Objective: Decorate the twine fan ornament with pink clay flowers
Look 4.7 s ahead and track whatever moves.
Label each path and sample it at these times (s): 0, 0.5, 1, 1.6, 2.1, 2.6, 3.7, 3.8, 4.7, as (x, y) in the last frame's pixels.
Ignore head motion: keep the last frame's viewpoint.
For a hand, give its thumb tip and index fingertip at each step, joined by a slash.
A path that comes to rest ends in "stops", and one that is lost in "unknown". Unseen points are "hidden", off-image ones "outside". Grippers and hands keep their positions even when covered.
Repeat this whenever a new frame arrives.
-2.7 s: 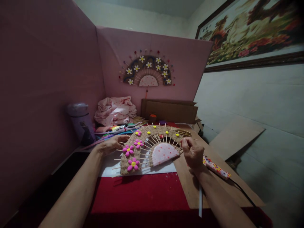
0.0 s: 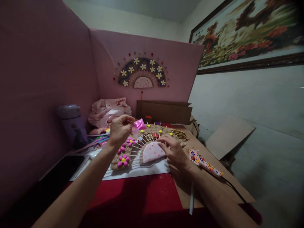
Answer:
pink clay in clear plastic bag: (138, 124) (142, 140) (149, 140) (144, 138) (146, 138) (146, 138) (141, 139) (141, 140) (143, 142)
left hand: (132, 120)/(133, 118) (139, 134)/(138, 132) (146, 142)/(145, 143) (143, 141)/(144, 144) (144, 149)/(145, 152) (147, 150)/(148, 155) (144, 150)/(143, 157) (145, 151)/(145, 158) (143, 140)/(142, 135)
right hand: (158, 146)/(155, 144) (148, 141)/(140, 132) (154, 142)/(148, 131) (151, 147)/(147, 134) (151, 148)/(149, 152) (152, 151)/(149, 153) (149, 151)/(143, 145) (148, 151)/(142, 145) (151, 146)/(145, 144)

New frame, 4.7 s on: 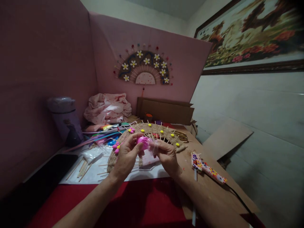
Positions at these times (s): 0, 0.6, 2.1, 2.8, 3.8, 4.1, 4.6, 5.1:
left hand: (145, 141)/(144, 136) (143, 139)/(145, 138) (145, 142)/(143, 139) (146, 142)/(145, 143) (146, 141)/(143, 143) stops

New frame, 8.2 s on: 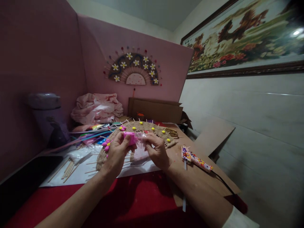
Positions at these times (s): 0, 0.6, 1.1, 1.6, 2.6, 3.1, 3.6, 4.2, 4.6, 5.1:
left hand: (133, 134)/(132, 137) (131, 133)/(131, 136) (137, 137)/(135, 138) (137, 139)/(135, 138) (137, 138)/(134, 137) (137, 138)/(135, 138) (139, 139)/(137, 139) (138, 138)/(136, 140) stops
right hand: (146, 143)/(137, 142) (145, 143)/(136, 137) (144, 137)/(139, 139) (144, 138)/(140, 140) (144, 139)/(139, 142) (146, 139)/(138, 137) (142, 142)/(137, 144) (145, 137)/(138, 142) (144, 138)/(137, 143) (148, 135)/(139, 141)

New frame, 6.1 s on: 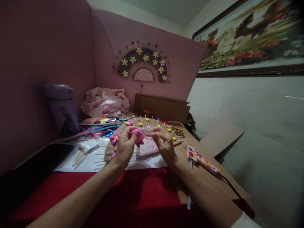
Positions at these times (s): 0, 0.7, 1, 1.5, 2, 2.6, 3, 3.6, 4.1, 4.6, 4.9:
pink clay in clear plastic bag: (140, 135) (140, 136) (141, 138) (141, 137) (140, 139) (141, 138) (141, 135) (141, 136) (141, 136) (143, 135) (143, 140)
left hand: (141, 130)/(140, 131) (141, 130)/(139, 133) (143, 131)/(138, 136) (142, 131)/(138, 137) (141, 131)/(139, 139) (142, 131)/(139, 136) (147, 136)/(142, 131) (145, 135)/(141, 131) (143, 131)/(142, 134) (144, 133)/(142, 133) (150, 139)/(148, 137)
right hand: (153, 134)/(146, 134) (147, 139)/(146, 139) (147, 137)/(151, 143) (147, 141)/(148, 142) (147, 139)/(147, 144) (147, 140)/(146, 139) (147, 137)/(146, 132) (147, 139)/(144, 134) (148, 138)/(145, 133) (153, 133)/(149, 132) (150, 136)/(148, 135)

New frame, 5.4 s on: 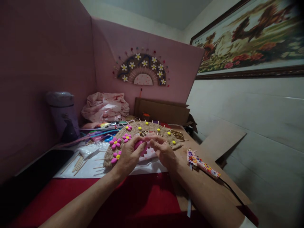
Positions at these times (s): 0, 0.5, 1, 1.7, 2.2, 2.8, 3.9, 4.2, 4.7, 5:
pink clay in clear plastic bag: (142, 146) (147, 148) (147, 157) (148, 159) (153, 161) (147, 160) (150, 164) (150, 165) (146, 162) (145, 154)
left hand: (147, 143)/(147, 144) (149, 144)/(151, 145) (149, 144)/(150, 146) (151, 147)/(149, 145) (151, 147)/(148, 150) (147, 142)/(143, 145) (150, 155)/(149, 152) (150, 156)/(147, 154) (150, 147)/(144, 149) (154, 140)/(146, 142)
right hand: (150, 141)/(147, 138) (152, 139)/(150, 139) (151, 144)/(150, 147) (151, 145)/(153, 149) (152, 146)/(152, 150) (149, 146)/(150, 150) (151, 144)/(153, 152) (151, 144)/(152, 152) (150, 141)/(151, 150) (152, 141)/(153, 146)

